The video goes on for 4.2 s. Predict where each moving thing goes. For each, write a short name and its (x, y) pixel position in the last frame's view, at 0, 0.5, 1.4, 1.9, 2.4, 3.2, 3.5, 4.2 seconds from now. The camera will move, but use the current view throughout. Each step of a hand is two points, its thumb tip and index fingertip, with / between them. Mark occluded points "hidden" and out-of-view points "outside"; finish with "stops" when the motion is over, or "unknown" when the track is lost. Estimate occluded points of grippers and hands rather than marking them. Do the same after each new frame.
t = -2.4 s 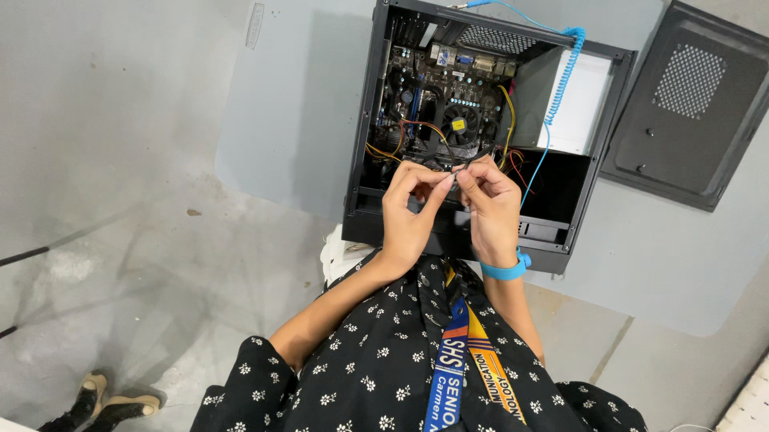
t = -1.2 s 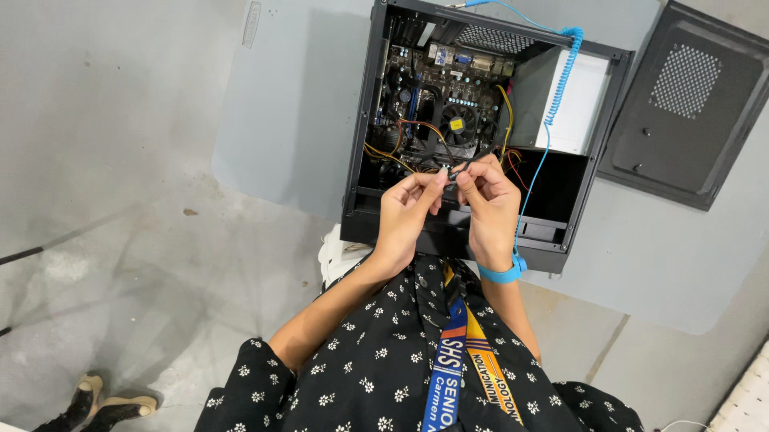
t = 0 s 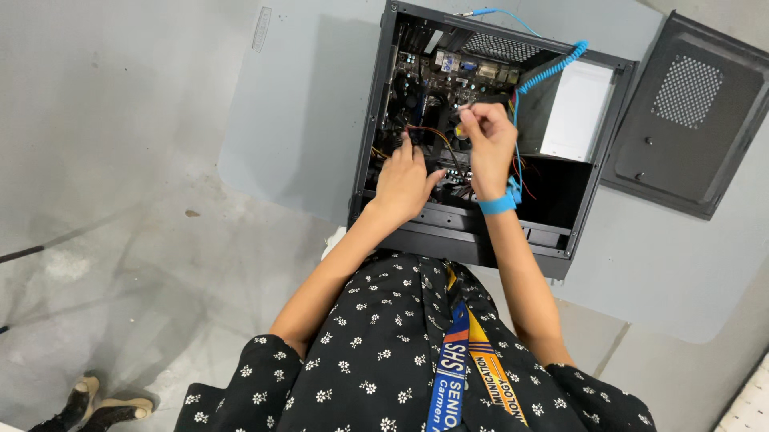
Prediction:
black front-panel cable with small connectors: (466, 108) (410, 104) (406, 114) (405, 113) (407, 107) (428, 129) (435, 129) (438, 129)
left hand: (441, 172)/(415, 146) (442, 184)/(406, 201) (435, 186)/(411, 193) (430, 185)/(411, 190) (429, 184)/(412, 187) (421, 140)/(416, 136) (428, 139)/(428, 133) (428, 134)/(433, 140)
right hand: (462, 110)/(464, 116) (393, 116)/(400, 114) (390, 128)/(394, 121) (390, 128)/(393, 120) (386, 133)/(388, 125) (426, 131)/(430, 134) (439, 131)/(442, 138) (435, 137)/(439, 136)

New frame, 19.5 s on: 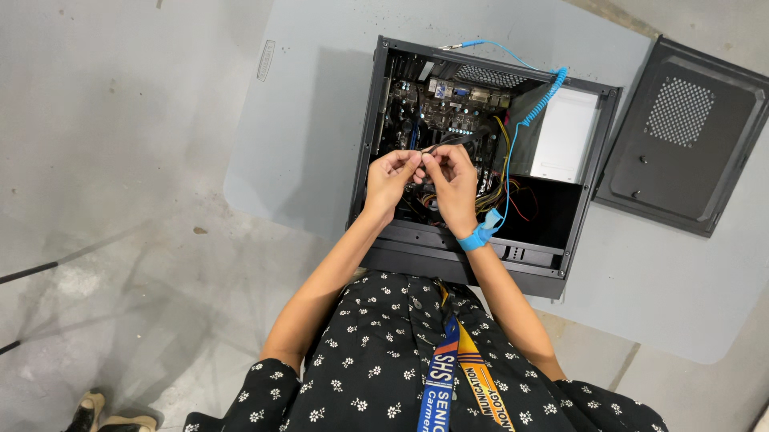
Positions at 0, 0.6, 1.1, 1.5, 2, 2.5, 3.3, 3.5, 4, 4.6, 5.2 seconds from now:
black front-panel cable with small connectors: (434, 148) (434, 148) (435, 145) (434, 146) (435, 147) (442, 142) (409, 126) (404, 131) (406, 139) stops
left hand: (419, 155)/(421, 154) (420, 156)/(422, 155) (424, 149)/(430, 155) (422, 151)/(431, 156) (423, 156)/(430, 160) (421, 173)/(427, 175) (454, 206)/(408, 187) (452, 207)/(408, 192) (440, 209)/(398, 203) (436, 206)/(401, 201) (434, 206)/(403, 201)
right hand: (428, 155)/(429, 157) (428, 154)/(431, 156) (432, 151)/(434, 152) (434, 152)/(434, 152) (432, 153)/(430, 155) (435, 149)/(438, 152) (396, 134)/(401, 133) (388, 141)/(395, 137) (388, 155)/(389, 150) stops

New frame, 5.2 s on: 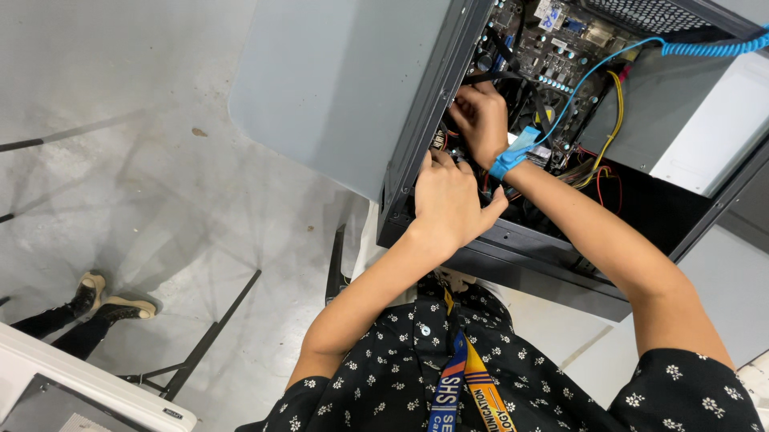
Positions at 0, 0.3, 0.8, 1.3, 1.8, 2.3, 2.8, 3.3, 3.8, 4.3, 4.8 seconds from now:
black front-panel cable with small connectors: (478, 78) (478, 81) (482, 92) (482, 92) (483, 97) (480, 99) (485, 106) stops
left hand: (503, 191)/(457, 170) (501, 190)/(458, 170) (498, 186)/(458, 172) (497, 186)/(458, 179) (495, 188)/(459, 175) (492, 194)/(460, 174) (492, 193)/(462, 173) (493, 190)/(460, 180) (494, 191)/(467, 180) stops

